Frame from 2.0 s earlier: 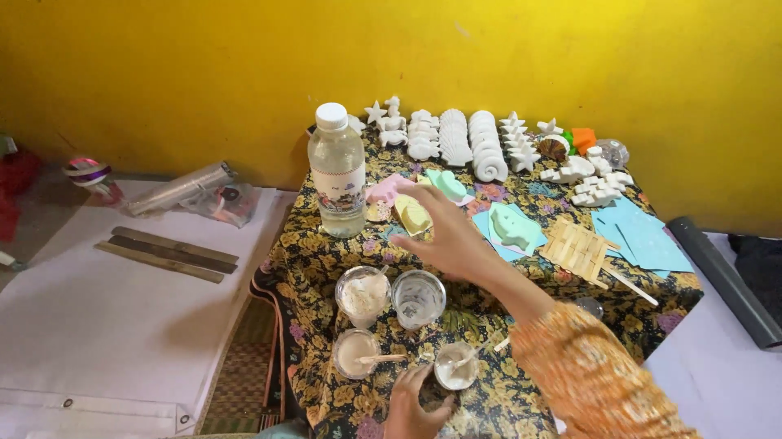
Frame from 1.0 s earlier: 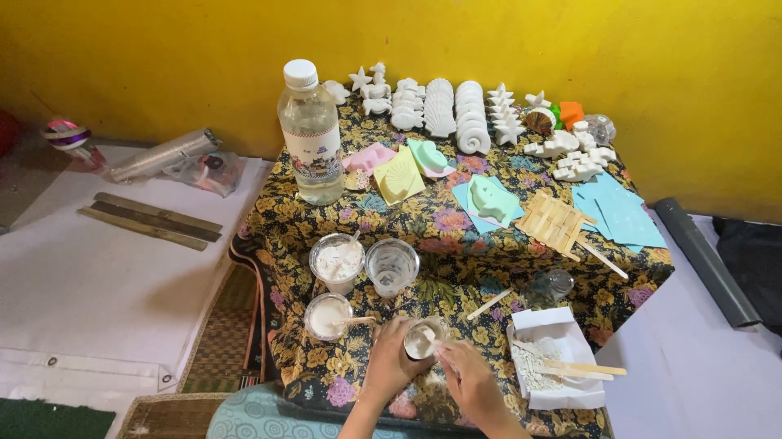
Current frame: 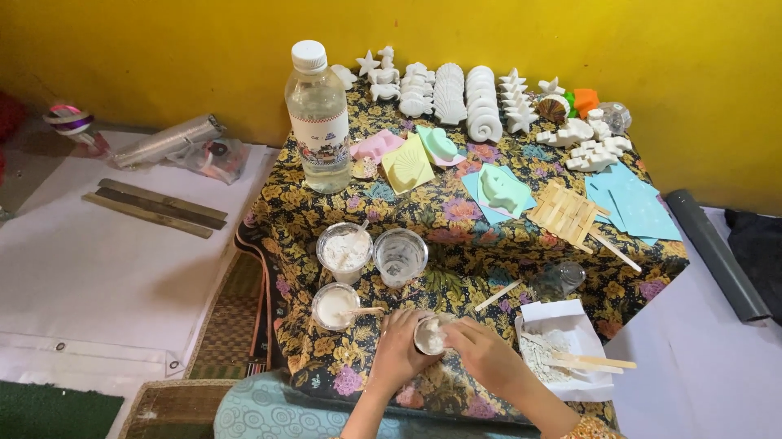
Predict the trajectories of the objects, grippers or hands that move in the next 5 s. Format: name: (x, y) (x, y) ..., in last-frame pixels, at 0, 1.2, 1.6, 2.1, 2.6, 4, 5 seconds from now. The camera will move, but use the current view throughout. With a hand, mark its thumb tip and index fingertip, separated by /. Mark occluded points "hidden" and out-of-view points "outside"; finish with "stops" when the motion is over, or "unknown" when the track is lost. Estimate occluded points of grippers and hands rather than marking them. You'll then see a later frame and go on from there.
left hand: (450, 350)/(433, 318) (447, 351)/(432, 313) (448, 350)/(428, 310) (445, 351)/(429, 314) (447, 349)/(426, 311) (445, 351)/(426, 304) (438, 352)/(424, 303)
right hand: (456, 346)/(442, 333) (465, 338)/(452, 327) (470, 350)/(447, 338) (452, 348)/(447, 335) (456, 338)/(452, 332) (450, 347)/(448, 336) (436, 349)/(429, 354)

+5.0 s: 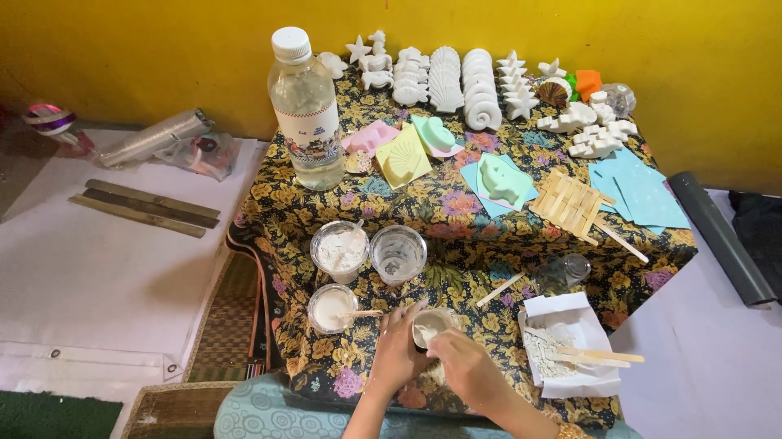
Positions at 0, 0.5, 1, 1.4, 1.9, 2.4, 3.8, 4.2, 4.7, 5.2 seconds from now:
plaster-coated stirring stick: (429, 337) (431, 325) (442, 326) (443, 333) (434, 342) (441, 342) (431, 330) hidden hidden hidden
wooden stirring stick: (362, 313) (362, 313) (362, 313) (362, 313) (362, 313) (362, 313) (362, 313) (361, 313) (356, 294) (457, 309)
left hand: (440, 351)/(424, 302) (440, 357)/(429, 305) (433, 372)/(424, 299) (451, 362)/(423, 302) (449, 366)/(416, 295) (441, 356)/(413, 293) (442, 346)/(408, 292) (428, 336)/(427, 318) (417, 338)/(418, 306) (417, 310)/(418, 294)
right hand: (438, 350)/(431, 355) (458, 339)/(439, 336) (464, 345)/(447, 330) (465, 347)/(449, 339) (452, 359)/(436, 351) (461, 358)/(443, 349) (453, 334)/(442, 336) (373, 335)/(375, 304) (376, 286)/(370, 278) (487, 305)/(479, 304)

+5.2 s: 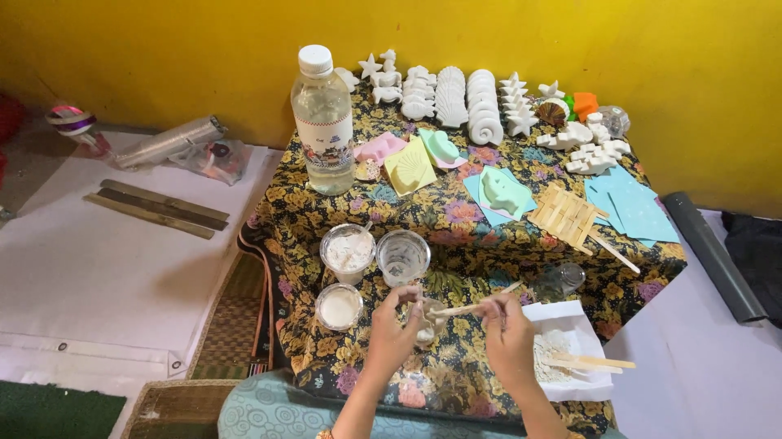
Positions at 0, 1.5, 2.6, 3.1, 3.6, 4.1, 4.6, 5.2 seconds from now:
plaster-coated stirring stick: hidden (420, 319) (422, 341) (420, 336) (428, 339) (436, 342) (443, 327) (442, 328)
wooden stirring stick: (458, 310) (433, 334) (441, 334) (444, 328) (341, 300) (369, 302) stops
left hand: (421, 309)/(422, 294) (415, 312)/(426, 300) (422, 379)/(431, 373) (418, 366)/(432, 361) (421, 364)/(393, 328) (438, 350)/(424, 313) (450, 348)/(432, 308) (444, 342)/(431, 313)
right hand: (486, 305)/(479, 304) (434, 344)/(429, 338) (441, 338)/(437, 333) (446, 332)/(443, 326) (335, 296)/(336, 301) (453, 360)/(433, 318) (453, 348)/(448, 334) (448, 353)/(443, 338)

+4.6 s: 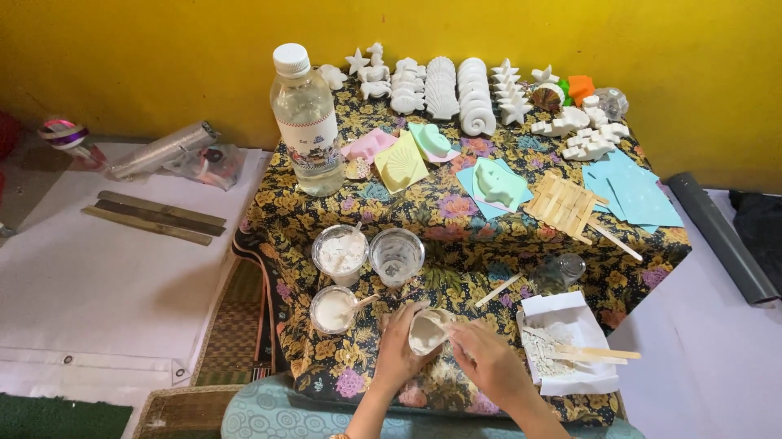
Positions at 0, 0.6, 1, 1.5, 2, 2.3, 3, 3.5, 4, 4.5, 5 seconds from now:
plaster-coated stirring stick: (440, 326) (439, 327) (430, 331) (440, 332) (432, 334) (424, 346) (441, 342) (436, 347) (429, 324) (439, 341) (426, 347)
left hand: (448, 346)/(429, 307) (442, 341)/(429, 312) (438, 341)/(418, 309) (430, 335)/(420, 309) (433, 338)/(421, 314) (436, 342)/(419, 311) (439, 341)/(422, 311) (434, 342)/(419, 310) (436, 339)/(422, 315) (426, 340)/(412, 308) (439, 342)/(424, 315)
right hand: (451, 347)/(446, 332) (447, 352)/(440, 337) (453, 358)/(438, 349) (457, 358)/(441, 343) (462, 355)/(442, 353) (462, 364)/(421, 352) (479, 353)/(447, 340) (463, 365)/(446, 365) (447, 352)/(440, 345) (452, 354)/(446, 345) (468, 358)/(447, 374)

